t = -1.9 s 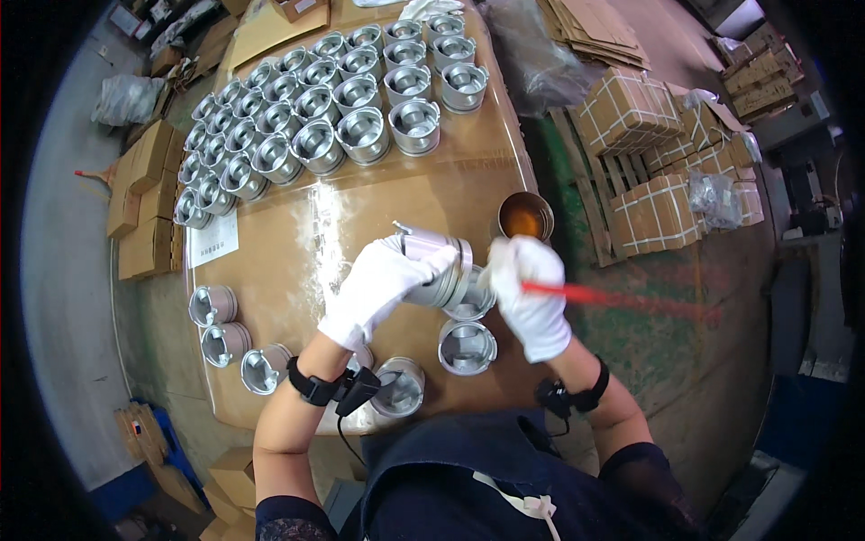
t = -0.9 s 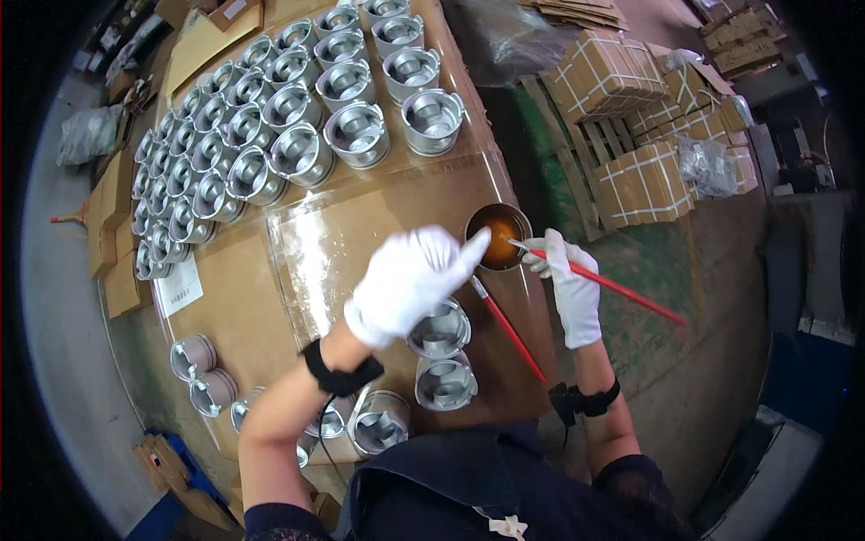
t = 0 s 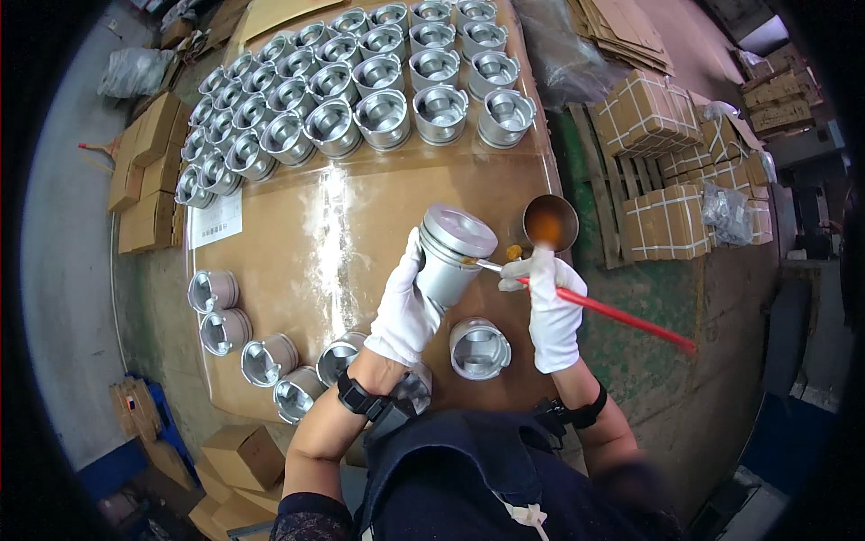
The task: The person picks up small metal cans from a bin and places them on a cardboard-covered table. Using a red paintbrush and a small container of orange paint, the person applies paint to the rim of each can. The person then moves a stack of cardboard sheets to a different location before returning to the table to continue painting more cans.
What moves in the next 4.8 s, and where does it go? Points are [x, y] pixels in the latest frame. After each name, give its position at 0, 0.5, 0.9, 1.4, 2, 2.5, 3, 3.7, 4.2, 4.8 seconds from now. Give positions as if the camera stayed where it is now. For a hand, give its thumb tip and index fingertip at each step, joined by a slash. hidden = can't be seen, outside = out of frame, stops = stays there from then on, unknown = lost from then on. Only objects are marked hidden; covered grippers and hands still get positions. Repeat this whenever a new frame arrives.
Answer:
red paintbrush: [588, 303] [610, 268] [583, 322] [632, 279] [626, 275] [586, 300] [594, 330] [546, 330] [607, 299] [618, 257]
silver metal can (piston): [450, 254] [469, 269] [487, 165] [530, 168] stops
silver metal can (piston): [478, 349] [478, 349] [478, 349] [478, 349] [473, 322] [436, 280] [457, 283] [464, 214] [472, 155] [472, 155]
left hand: [413, 243]/[438, 228] [479, 269]/[469, 261] [497, 190]/[486, 178] [538, 225]/[539, 209] [477, 325]/[474, 318] [396, 270]/[423, 254] [471, 272]/[461, 273] [475, 208]/[460, 208] [492, 219]/[472, 217] [425, 386]/[401, 385]
right hand: [547, 245]/[516, 271] [533, 230]/[526, 263] [510, 286]/[514, 293] [598, 237]/[578, 247] [591, 227]/[569, 237] [533, 252]/[506, 279] [497, 280]/[501, 290] [481, 281]/[486, 290] [553, 253]/[543, 268] [575, 225]/[562, 238]

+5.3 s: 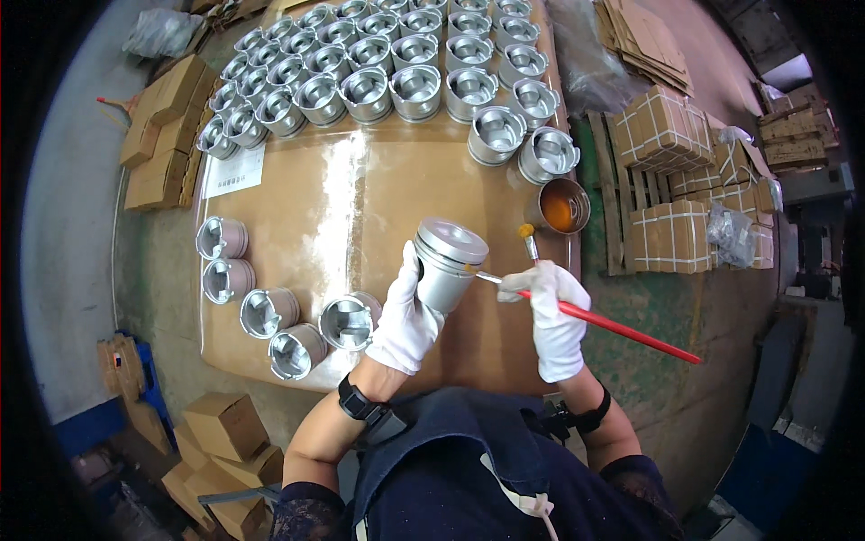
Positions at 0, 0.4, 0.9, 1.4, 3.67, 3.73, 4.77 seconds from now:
red paintbrush: [589, 316] [590, 248] [592, 290] [578, 306] [532, 344] [544, 336] [629, 252]
silver metal can (piston): [445, 264] [445, 288] [457, 279] [435, 137] [439, 126] stops
silver metal can (piston): [350, 322] [350, 322] [350, 322] [350, 322] [417, 242] [413, 207] [385, 129]
left hand: [409, 252]/[436, 240] [423, 269]/[444, 263] [466, 276]/[458, 271] [459, 156]/[443, 152] [429, 227]/[421, 231] [432, 206]/[419, 204] [320, 347]/[292, 339]
right hand: [544, 260]/[517, 281] [539, 218]/[515, 253] [509, 262]/[508, 251] [511, 264]/[514, 270] [455, 311]/[457, 312] [466, 302]/[469, 304] [595, 213]/[579, 223]

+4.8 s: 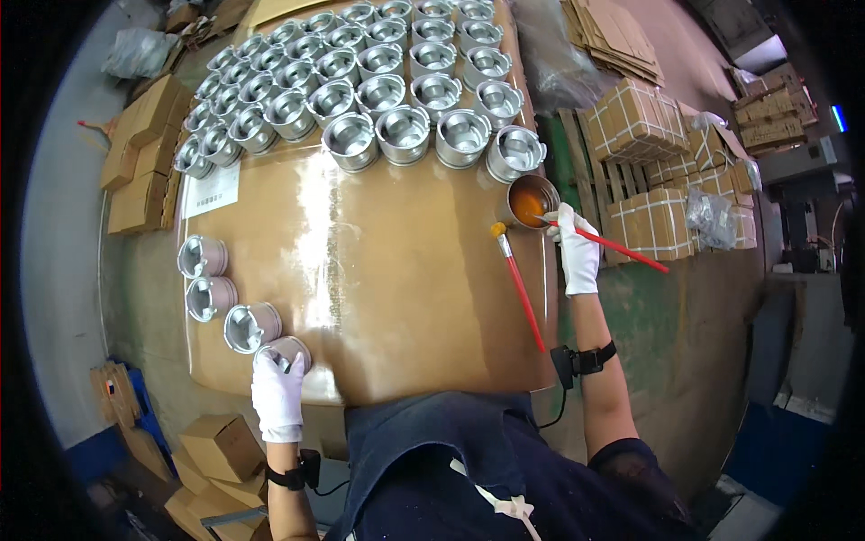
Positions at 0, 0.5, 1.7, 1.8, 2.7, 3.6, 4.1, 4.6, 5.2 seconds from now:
red paintbrush: [601, 241] [540, 303] [527, 374] [526, 348] [600, 245] [515, 268] [500, 303] [485, 286] [596, 241]
silver metal can (piston): [286, 358] [349, 293] [423, 269] [433, 245] [471, 191] stops
silver metal can (piston): [251, 327] [251, 327] [251, 327] [251, 327] [253, 329] [369, 266] [371, 285] [294, 159] [295, 152]
left hand: [302, 362]/[275, 356] [316, 289]/[340, 273] [432, 260]/[428, 260] [446, 242]/[434, 242] [275, 342]/[253, 333] [331, 266]/[353, 246] [378, 282]/[382, 278] [313, 159]/[309, 161] [222, 314]/[203, 298]
right hand: [563, 205]/[548, 217] [485, 260]/[465, 282] [448, 305]/[464, 313] [453, 300]/[467, 310] [564, 206]/[548, 220] [462, 227]/[439, 261] [409, 271]/[414, 273] [411, 273]/[420, 292] [553, 203]/[536, 218]

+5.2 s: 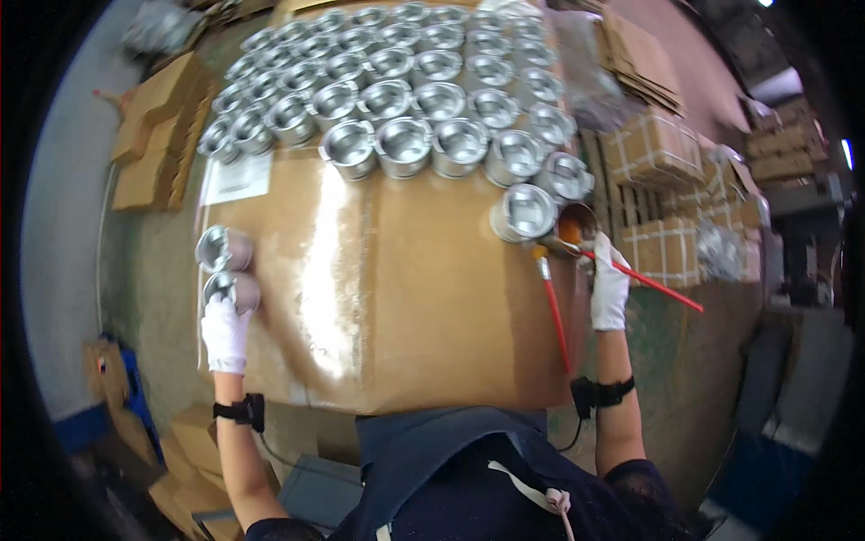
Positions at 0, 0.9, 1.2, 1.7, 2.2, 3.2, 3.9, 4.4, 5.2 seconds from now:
red paintbrush: [632, 275] [439, 342] [466, 273] [402, 367] [513, 309] [442, 299] [442, 266] [425, 295] hidden
silver metal can (piston): [231, 292] [318, 272] [315, 275] [319, 258] [306, 152] [306, 152] [306, 152] [306, 152] hidden
silver metal can (piston): [223, 250] [223, 250] [223, 250] [223, 250] [223, 250] [322, 250] [326, 278] [256, 173] hidden
left hand: [242, 310]/[224, 290] [283, 257]/[314, 243] [276, 265]/[307, 249] [322, 245]/[326, 242] [315, 174]/[309, 157] [289, 243]/[314, 231] [330, 284]/[334, 278] [279, 183]/[272, 182] [326, 387]/[325, 398]
right hand: [599, 236]/[580, 247] [395, 272]/[376, 293] [414, 230]/[395, 264] [334, 312]/[339, 318] [464, 252]/[464, 267] [398, 246]/[381, 267] [355, 255]/[364, 263] [356, 274]/[368, 294] [454, 283]/[445, 267]

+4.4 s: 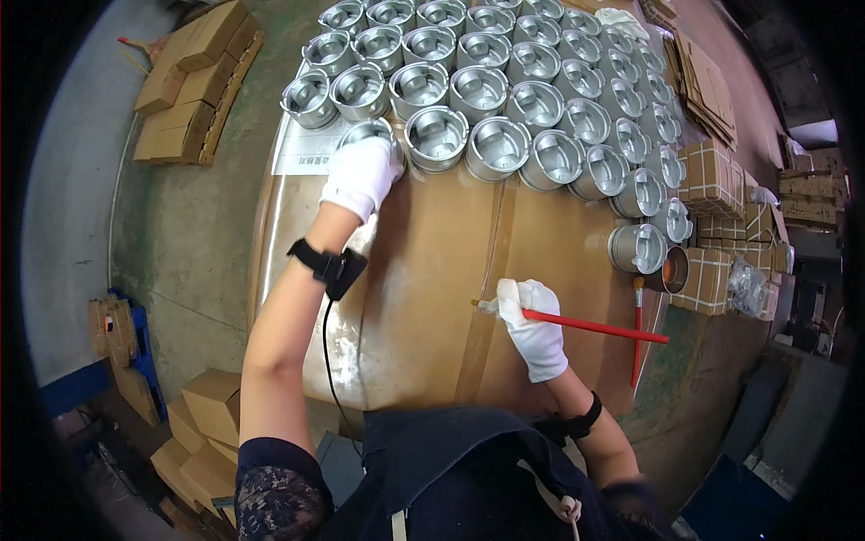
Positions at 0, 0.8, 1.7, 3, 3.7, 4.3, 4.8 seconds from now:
stack of cardboard sheets: hidden hidden [440, 522] [440, 522] outside stops
smooth cardboard sheet: hidden hidden [362, 531] [362, 531] [362, 531] [361, 531] [458, 509]
left hand: [396, 163]/[384, 160] [431, 398]/[421, 405] [432, 530]/[433, 525] [452, 527]/[454, 520] outside/[460, 537] [438, 524]/[439, 513] [494, 520]/[494, 514]
right hand: [501, 290]/[508, 311] [571, 302]/[567, 286] [404, 492]/[401, 487] [370, 529]/[373, 522] [334, 495]/[339, 489] [340, 521]/[342, 516] [431, 511]/[429, 502]

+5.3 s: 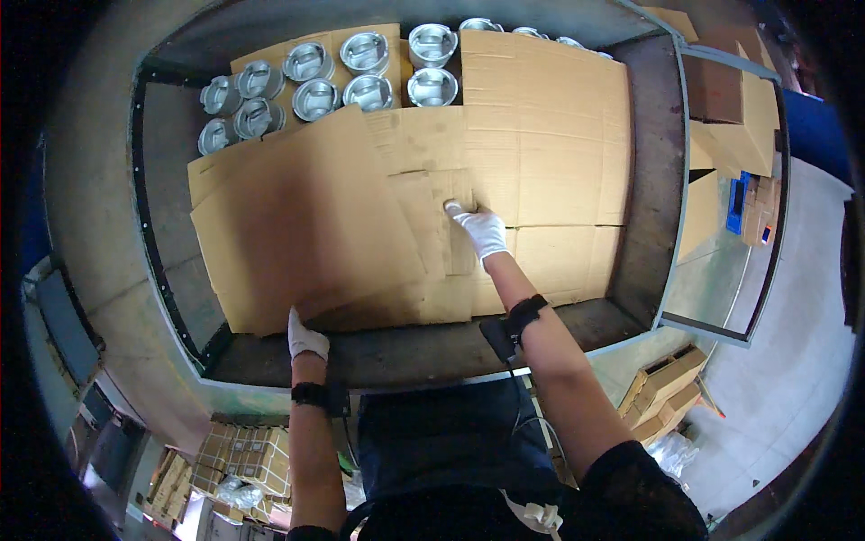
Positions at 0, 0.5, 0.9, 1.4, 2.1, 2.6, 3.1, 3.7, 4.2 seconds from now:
stack of cardboard sheets: [392, 223] [427, 211] [540, 202] [586, 203] [557, 193] [555, 174] [544, 167] [555, 171] [557, 179]
smooth cardboard sheet: [308, 223] [337, 186] [386, 130] [532, 145] [528, 137] [540, 133] [530, 133] [524, 130] [503, 122]
left hand: [298, 309]/[301, 303] [311, 310]/[276, 288] [255, 262]/[276, 243] [419, 117]/[400, 113] [432, 166]/[431, 172] [492, 139]/[470, 136] [468, 148]/[451, 141] [454, 134]/[456, 147] [411, 157]/[415, 154]
right hand: [447, 205]/[466, 208] [522, 235]/[517, 225] [568, 302]/[575, 282] [568, 344]/[549, 338] [613, 234]/[614, 250] [607, 252]/[607, 267] [594, 253]/[609, 261] [586, 254]/[602, 251] [593, 242]/[594, 234]

